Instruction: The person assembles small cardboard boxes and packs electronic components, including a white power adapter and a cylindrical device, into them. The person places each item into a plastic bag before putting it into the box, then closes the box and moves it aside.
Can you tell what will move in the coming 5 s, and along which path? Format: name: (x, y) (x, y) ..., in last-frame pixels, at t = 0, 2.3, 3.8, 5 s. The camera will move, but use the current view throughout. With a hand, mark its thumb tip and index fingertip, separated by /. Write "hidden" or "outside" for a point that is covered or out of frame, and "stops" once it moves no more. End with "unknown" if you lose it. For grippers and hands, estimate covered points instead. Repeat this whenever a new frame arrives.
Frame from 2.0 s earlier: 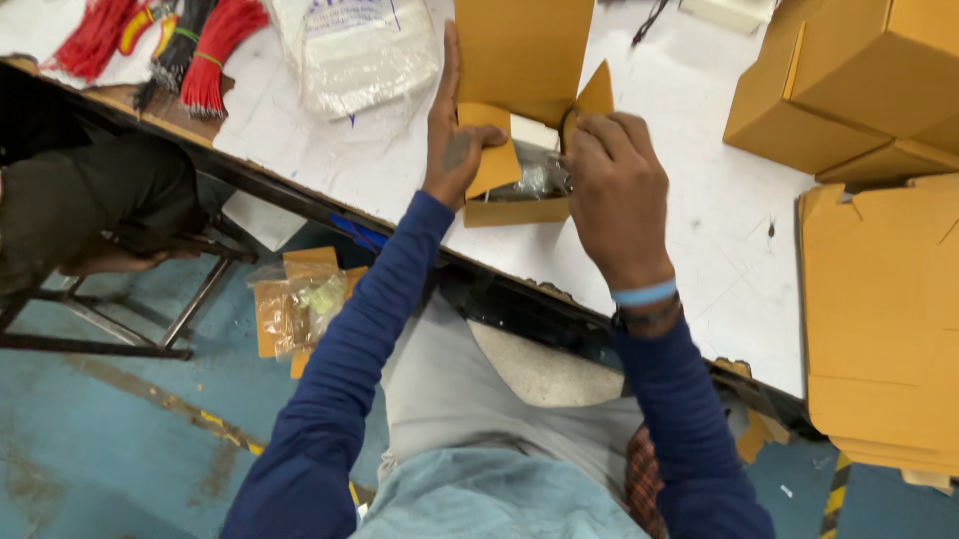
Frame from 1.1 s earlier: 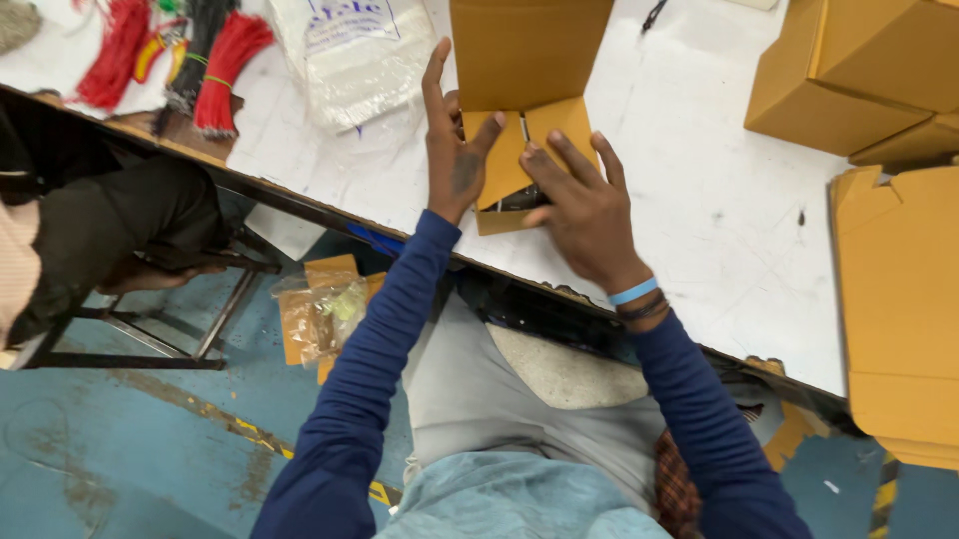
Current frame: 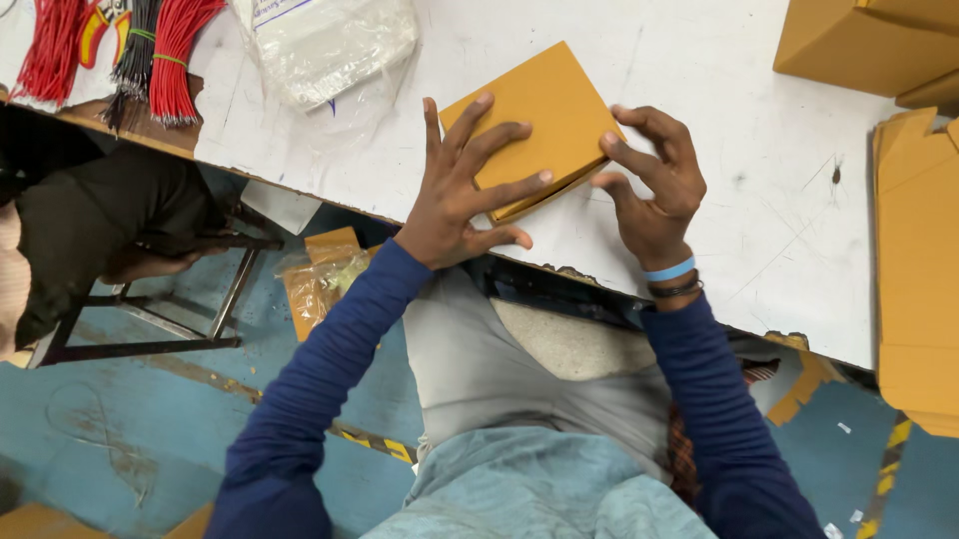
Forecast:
small brown cardboard box: hidden outside (619, 322) (568, 365)
left hand: (540, 243)/(555, 178) (509, 146)/(512, 136) (526, 297)/(546, 186) (558, 363)/(559, 332)
right hand: (591, 170)/(608, 130) outside (697, 360)/(716, 286) (581, 386)/(608, 340)

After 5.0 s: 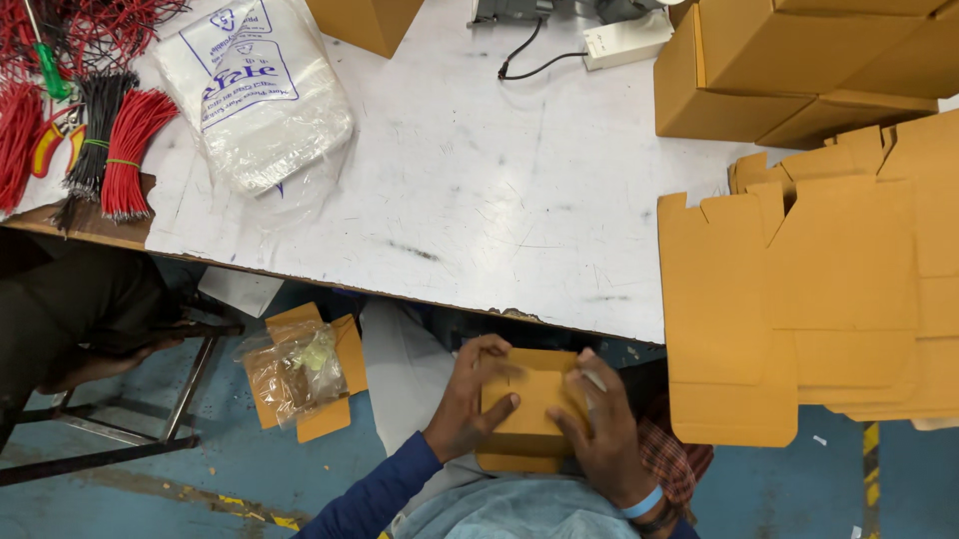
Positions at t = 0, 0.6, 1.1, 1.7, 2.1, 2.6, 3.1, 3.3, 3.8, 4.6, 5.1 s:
small brown cardboard box: (532, 407) (521, 391) (487, 171) (516, 173) (515, 150) (383, 142) (381, 126) (381, 130) (454, 145) stops
small brown cardboard box: (787, 307) (787, 307) (864, 271) (805, 284) stops
grey cylindrical downlight with white rim: (512, 9) (512, 9) (512, 9) (512, 9) (512, 9) (512, 9) (494, 30) (517, 110) (635, 261) (656, 241) (657, 238)
white power adapter: (626, 40) (626, 40) (626, 40) (626, 40) (626, 40) (626, 40) (626, 40) (628, 56) (607, 78) (616, 79) (616, 79)
left hand: (521, 406)/(519, 376) (479, 431)/(473, 385) (373, 210)/(374, 185) (453, 249)/(434, 212) (382, 211)/(363, 170) (435, 242)/(321, 150) (428, 229)/(325, 140) (427, 229)/(326, 142) (313, 188)/(338, 175) (309, 115)/(295, 94) (302, 109)/(308, 98)
right hand: (545, 425)/(565, 376) (593, 403)/(620, 372) (718, 286)/(744, 249) (592, 296)/(648, 236) (557, 187)/(624, 126) (542, 153)/(515, 107) (496, 60)/outside (503, 152)/(527, 101) (589, 285)/(617, 242) (608, 275)/(663, 232) (607, 270)/(660, 235)

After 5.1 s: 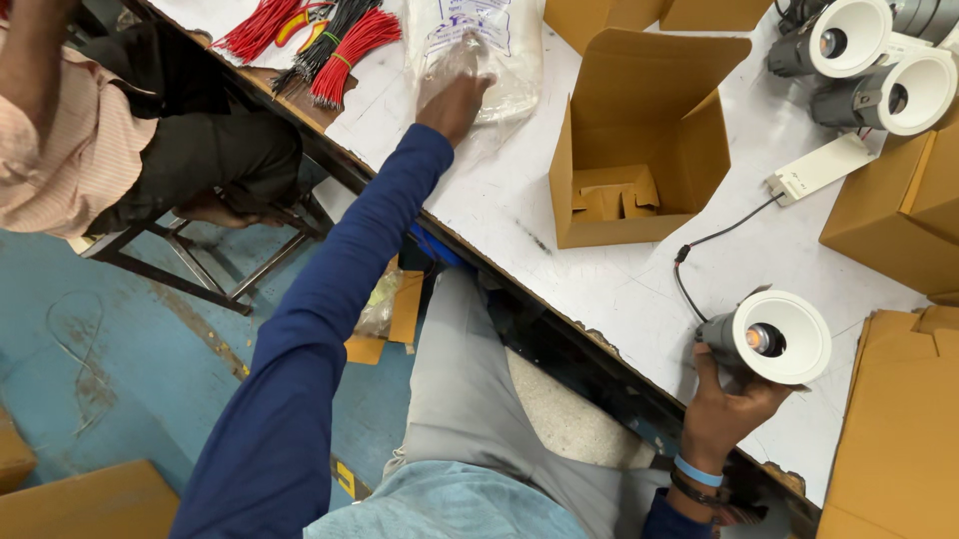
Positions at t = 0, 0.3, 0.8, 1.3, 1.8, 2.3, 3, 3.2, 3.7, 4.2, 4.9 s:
grey cylindrical downlight with white rim: (770, 337) (773, 336) (772, 337) (772, 337) (772, 337) (772, 337) (772, 337) (772, 337) (772, 337) (772, 337) (738, 321)
small clear plastic bag: hidden hidden (475, 90) (453, 149) (341, 227) (395, 279) (646, 403) (639, 436) (670, 447) (708, 405) (746, 293)
left hand: (491, 79)/(499, 72) (477, 75)/(484, 48) (495, 97)/(474, 123) (420, 162)/(418, 184) (340, 279)/(328, 265) (429, 289)/(406, 297) (587, 372)/(624, 313) (662, 442)/(691, 420) (672, 392)/(672, 398) (765, 293)/(741, 295) (713, 270)/(723, 263)
right hand: (696, 344)/(770, 337) (699, 347)/(771, 342) (552, 352)/(604, 342) (449, 163)/(446, 157) (463, 64)/(461, 47) (506, 208)/(493, 205) (695, 433)/(702, 432) (676, 466)/(680, 463) (783, 471)/(758, 476) (843, 354)/(820, 355) (766, 341)/(759, 330)

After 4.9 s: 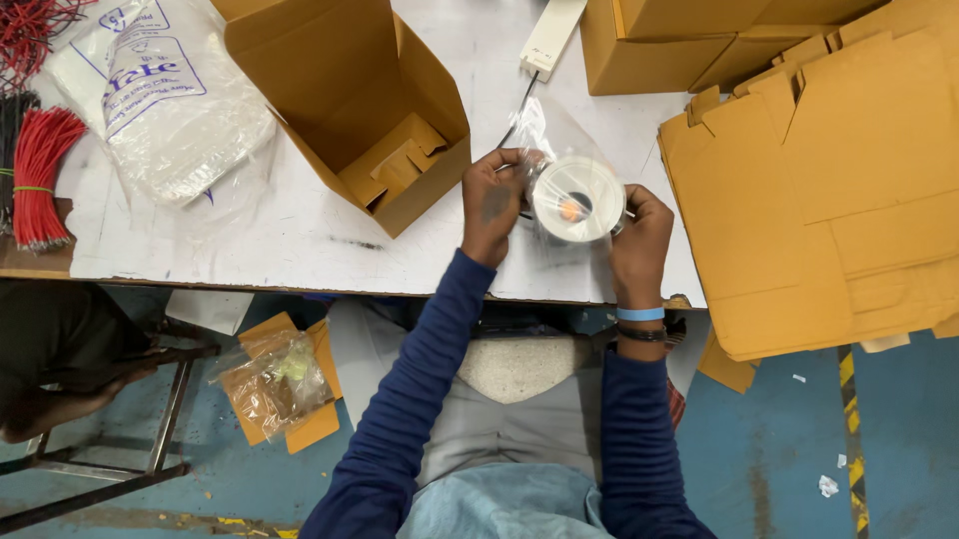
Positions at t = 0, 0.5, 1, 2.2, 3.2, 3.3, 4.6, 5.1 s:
small brown cardboard box: (367, 120) (367, 120) (367, 120) (367, 120) (367, 120) (367, 120) (429, 130) (440, 135)
grey cylindrical downlight with white rim: (575, 201) (578, 199) (578, 203) (379, 96) hidden hidden (468, 157) (440, 166)
white power adapter: (553, 33) (553, 33) (553, 33) (441, 231) (427, 176) (425, 151) (414, 95) (409, 124)
small clear plastic bag: (569, 172) (578, 191) (578, 198) (383, 104) hidden hidden (467, 157) (438, 167)
left hand: (533, 169)/(538, 158) (521, 198)/(510, 176) (546, 252)/(537, 175) (445, 263)/(422, 190) (342, 114)/(396, 111) (331, 100)/(392, 105) (491, 179)/(437, 150) (499, 184)/(448, 166)
right hand: (608, 201)/(598, 196) (611, 235)/(602, 212) (573, 273)/(620, 172) (414, 101)/(371, 60) (431, 218)/(362, 153) (429, 195)/(388, 128) (436, 100)/(414, 83) (426, 135)/(429, 126)

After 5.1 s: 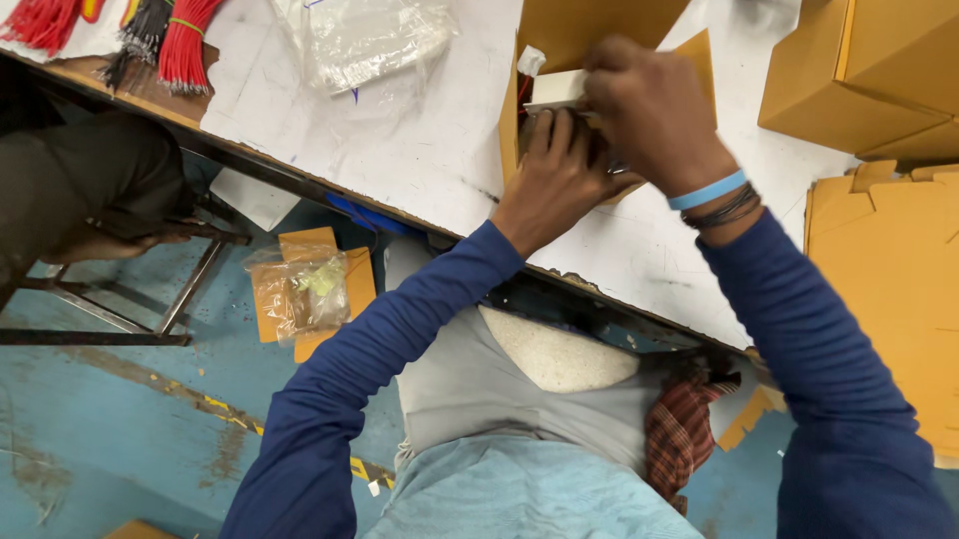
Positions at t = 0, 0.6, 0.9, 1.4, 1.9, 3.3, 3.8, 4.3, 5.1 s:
small brown cardboard box: (592, 112) (587, 113) (575, 109) (571, 117) (572, 126) (770, 70) hidden hidden hidden
small brown cardboard box: (896, 284) (896, 284) (896, 284) (896, 284) (896, 284) (896, 284) (896, 284) outside (851, 351)
grey cylindrical downlight with white rim: (577, 142) (545, 142) (528, 142) (596, 148) hidden hidden hidden hidden hidden
white power adapter: (560, 90) (544, 94) (555, 79) (589, 98) hidden hidden hidden hidden hidden
small clear plastic bag: (580, 143) (544, 143) (524, 143) (591, 151) hidden hidden hidden hidden hidden
left hand: (631, 181)/(584, 145) (583, 159)/(576, 138) (520, 59)/(539, 38) (560, 101)/(521, 1) (544, 213)/(534, 135) (546, 187)/(546, 124) (543, 184)/(546, 159) (536, 186)/(538, 163) (759, 280)/(697, 144)
right hand: (586, 108)/(595, 100) (585, 104)/(570, 96) (542, 107)/(511, 91) (695, 94)/(702, 66) (666, 132)/(631, 141) (745, 158)/(877, 88) unknown

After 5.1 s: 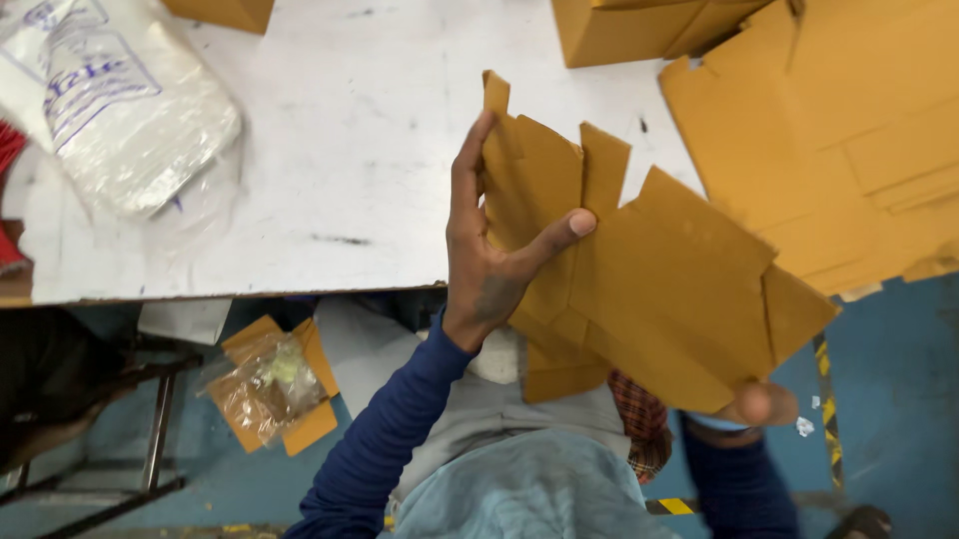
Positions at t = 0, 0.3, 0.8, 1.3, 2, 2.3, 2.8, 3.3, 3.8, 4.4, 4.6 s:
small brown cardboard box: (644, 269) (546, 273) (481, 373) (493, 354) (498, 356) (493, 361) (387, 160) (433, 153) (403, 81) (449, 93) (445, 98)
flat brown cardboard box blank: (566, 367) (706, 303) (631, 368) (631, 368) (631, 368) (600, 348) (794, 262) (663, 167) stops
left hand: (579, 226)/(492, 121) (448, 271)/(475, 210) (393, 382)/(405, 334) (481, 406)/(481, 367) (491, 414)/(486, 374) (491, 421)/(486, 383) (259, 208)/(333, 191) (386, 236)/(357, 230) (425, 213)/(300, 99) (451, 191)/(330, 90) (450, 195)/(328, 95)
right hand: (715, 379)/(724, 269) (608, 300)/(673, 208) (574, 406)/(555, 320) (505, 344)/(500, 333) (500, 418)/(515, 358) (569, 396)/(578, 359) (797, 256)/(802, 230) (495, 238)/(557, 155) (435, 117)/(416, 116) stops

